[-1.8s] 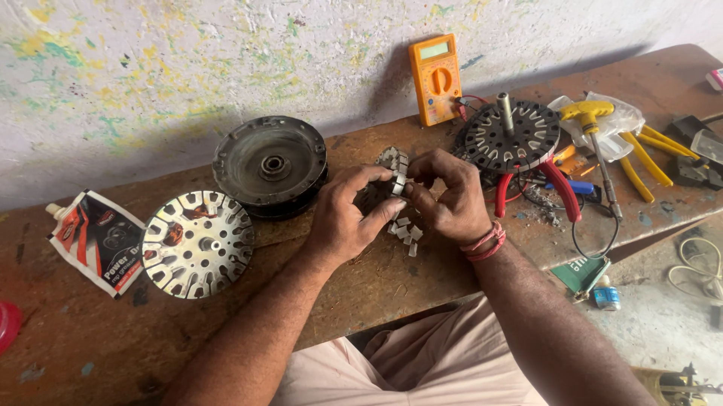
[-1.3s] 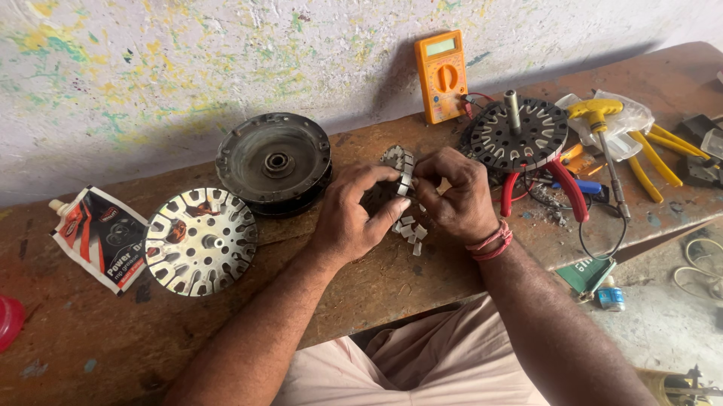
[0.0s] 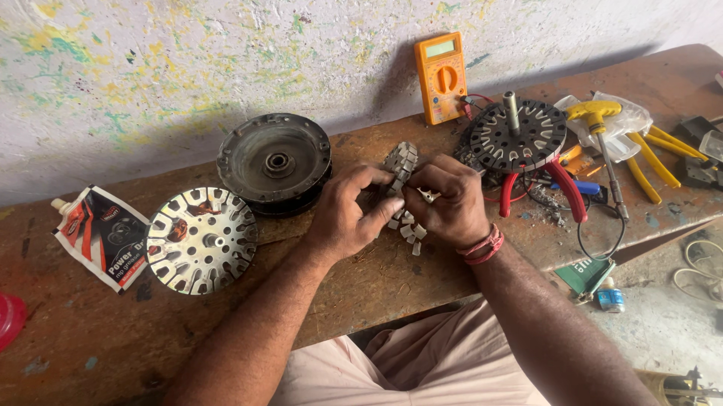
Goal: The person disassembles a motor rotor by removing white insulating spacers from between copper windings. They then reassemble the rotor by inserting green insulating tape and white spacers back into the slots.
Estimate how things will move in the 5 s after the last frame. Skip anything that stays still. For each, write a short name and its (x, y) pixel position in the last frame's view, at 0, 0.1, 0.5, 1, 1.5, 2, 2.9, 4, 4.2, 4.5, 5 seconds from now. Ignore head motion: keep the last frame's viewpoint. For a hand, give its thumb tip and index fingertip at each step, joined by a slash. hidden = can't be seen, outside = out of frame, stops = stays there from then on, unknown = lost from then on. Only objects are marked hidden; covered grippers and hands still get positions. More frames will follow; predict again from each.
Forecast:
right hand: (410, 190)/(414, 187) (412, 195)/(417, 191) (406, 191)/(414, 187) (415, 188)/(423, 188) (411, 187)/(418, 181) (419, 207)/(426, 207) (402, 192)/(399, 170) (406, 188)/(410, 191) (407, 191)/(408, 197) (417, 190)/(415, 184) (410, 191)/(416, 197)

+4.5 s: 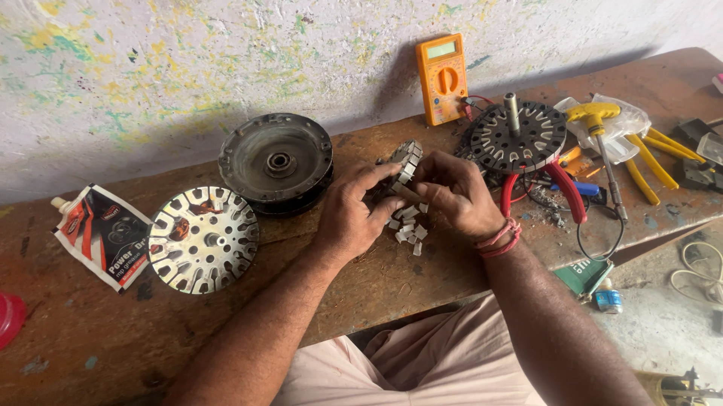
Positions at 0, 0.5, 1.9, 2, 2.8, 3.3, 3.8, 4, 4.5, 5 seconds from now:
left hand: (405, 205)/(399, 170) (407, 204)/(395, 178) (408, 204)/(394, 167) (408, 206)/(397, 170) (402, 209)/(396, 180) (406, 208)/(394, 180) (407, 210)/(393, 179) (408, 209)/(395, 179) (401, 210)/(396, 187) (396, 216)/(398, 173)
right hand: (422, 189)/(420, 184) (414, 191)/(420, 197) (423, 193)/(425, 193) (432, 196)/(422, 184) (422, 196)/(421, 192) (418, 180)/(421, 189) (423, 205)/(420, 206) (421, 194)/(420, 190) (416, 192)/(419, 195) (418, 188)/(417, 190)

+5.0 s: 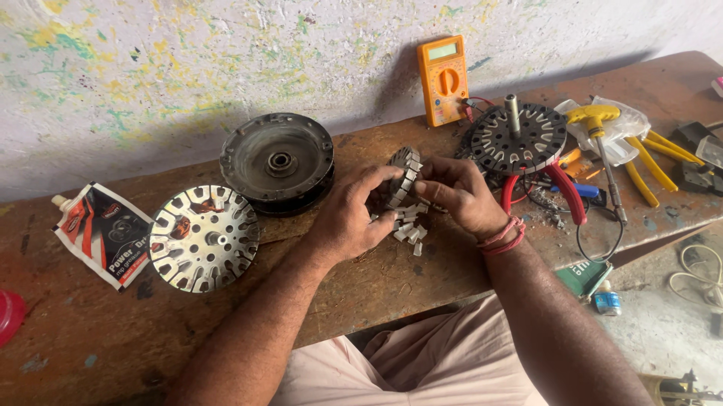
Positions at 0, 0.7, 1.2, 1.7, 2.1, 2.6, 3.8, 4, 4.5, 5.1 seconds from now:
left hand: (397, 216)/(398, 173) (404, 211)/(400, 188) (403, 212)/(395, 187) (407, 213)/(397, 189) (405, 215)/(397, 190) (409, 211)/(399, 176) (406, 210)/(395, 188) (411, 208)/(398, 181) (408, 209)/(399, 177) (409, 211)/(405, 170)
right hand: (418, 187)/(417, 190) (416, 189)/(414, 189) (420, 202)/(416, 193) (423, 190)/(427, 159) (422, 194)/(426, 164) (436, 194)/(431, 165) (429, 198)/(425, 174) (434, 186)/(436, 167) (427, 201)/(427, 184) (436, 203)/(432, 195)

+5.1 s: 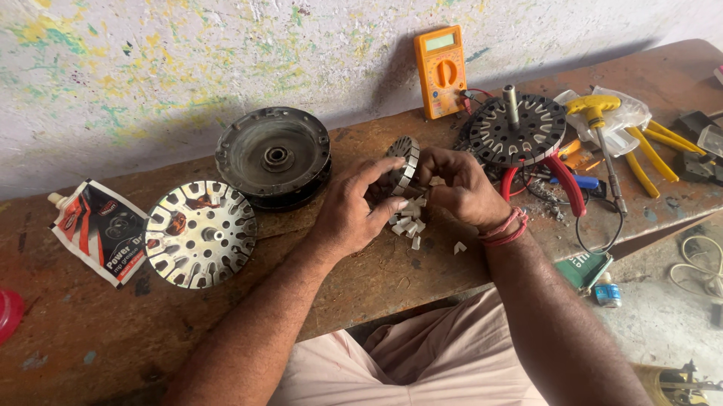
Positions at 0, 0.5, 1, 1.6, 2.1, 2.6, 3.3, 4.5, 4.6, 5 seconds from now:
small grey slotted rotor with shaft: (403, 164) (402, 167) (401, 167) (398, 165) (385, 154) (391, 154) (400, 148) stops
large slotted rotor with copper windings: (201, 233) (201, 233) (201, 233) (201, 233) (201, 233) (201, 233) (205, 238) (368, 192) (369, 191) (381, 191)
left hand: (405, 205)/(401, 163) (404, 206)/(401, 175) (404, 207)/(401, 175) (390, 178)/(376, 178) (379, 163)/(364, 154) (333, 156)/(324, 138) (177, 197)/(168, 211) (368, 200)/(355, 191) (372, 199)/(359, 191) (372, 213)/(362, 195)
right hand: (433, 196)/(428, 188) (422, 178)/(433, 163) (420, 177)/(439, 172) (432, 159)/(435, 158) (415, 171)/(416, 133) (417, 167)/(430, 118) (371, 258)/(362, 229) (432, 200)/(437, 184) (415, 219)/(421, 179) (400, 211)/(414, 190)

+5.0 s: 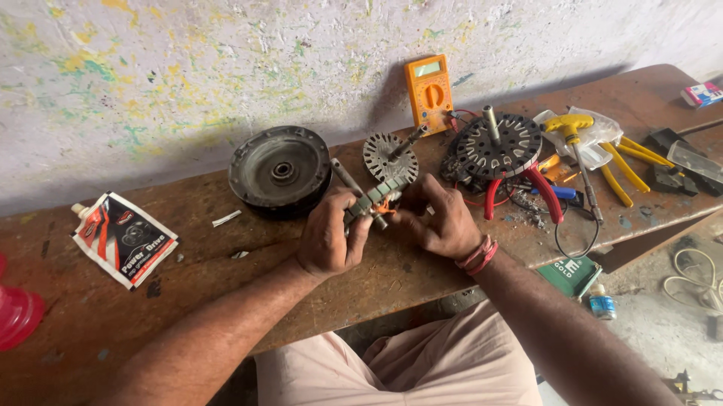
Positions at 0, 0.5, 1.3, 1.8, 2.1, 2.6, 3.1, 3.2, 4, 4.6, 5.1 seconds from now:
large slotted rotor with copper windings: (377, 197) (384, 208) (378, 202) (395, 206) (392, 207) (399, 208) (399, 206) (400, 206) (380, 200) (387, 214) (382, 215)
left hand: (369, 217)/(360, 201) (381, 224)/(378, 185) (378, 218)/(372, 182) (389, 229)/(385, 189) (389, 225)/(386, 186) (396, 230)/(392, 197) (394, 232)/(397, 202) (395, 231)/(397, 202) (385, 216)/(375, 184) (373, 212)/(350, 196) (377, 205)/(367, 177)
right hand: (395, 216)/(407, 197) (411, 217)/(411, 208) (406, 207)/(404, 198) (419, 202)/(407, 224) (409, 214)/(412, 216) (421, 210)/(422, 212) (418, 217)/(414, 221) (417, 219)/(415, 227) (408, 234)/(424, 167) (397, 252)/(411, 170) (399, 261)/(407, 179)

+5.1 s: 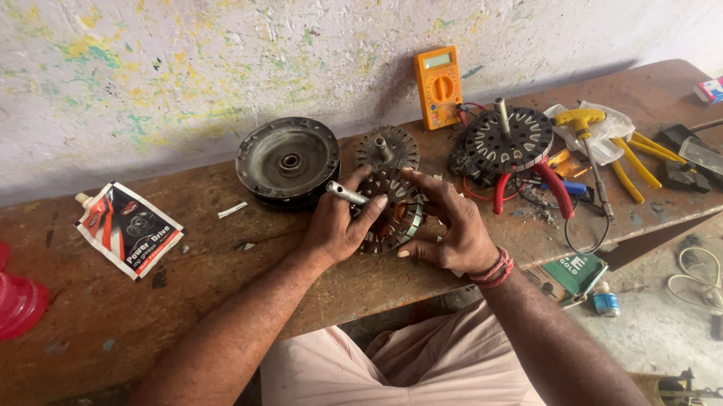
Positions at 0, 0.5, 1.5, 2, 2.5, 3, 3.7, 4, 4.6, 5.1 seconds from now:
left hand: (381, 201)/(370, 172) (377, 197)/(372, 181) (374, 194)/(371, 197) (376, 196)/(372, 199) (381, 199)/(371, 198) (385, 205)/(373, 199) (385, 205)/(373, 198) (386, 205)/(374, 197) (370, 191)/(368, 203) (358, 192)/(367, 210)
right hand: (403, 258)/(413, 175) (392, 263)/(408, 186) (416, 239)/(412, 226) (418, 238)/(415, 230) (420, 239)/(423, 235) (431, 232)/(437, 229) (417, 222)/(421, 217) (425, 217)/(433, 222) (425, 246)/(433, 241) (420, 252)/(433, 201)

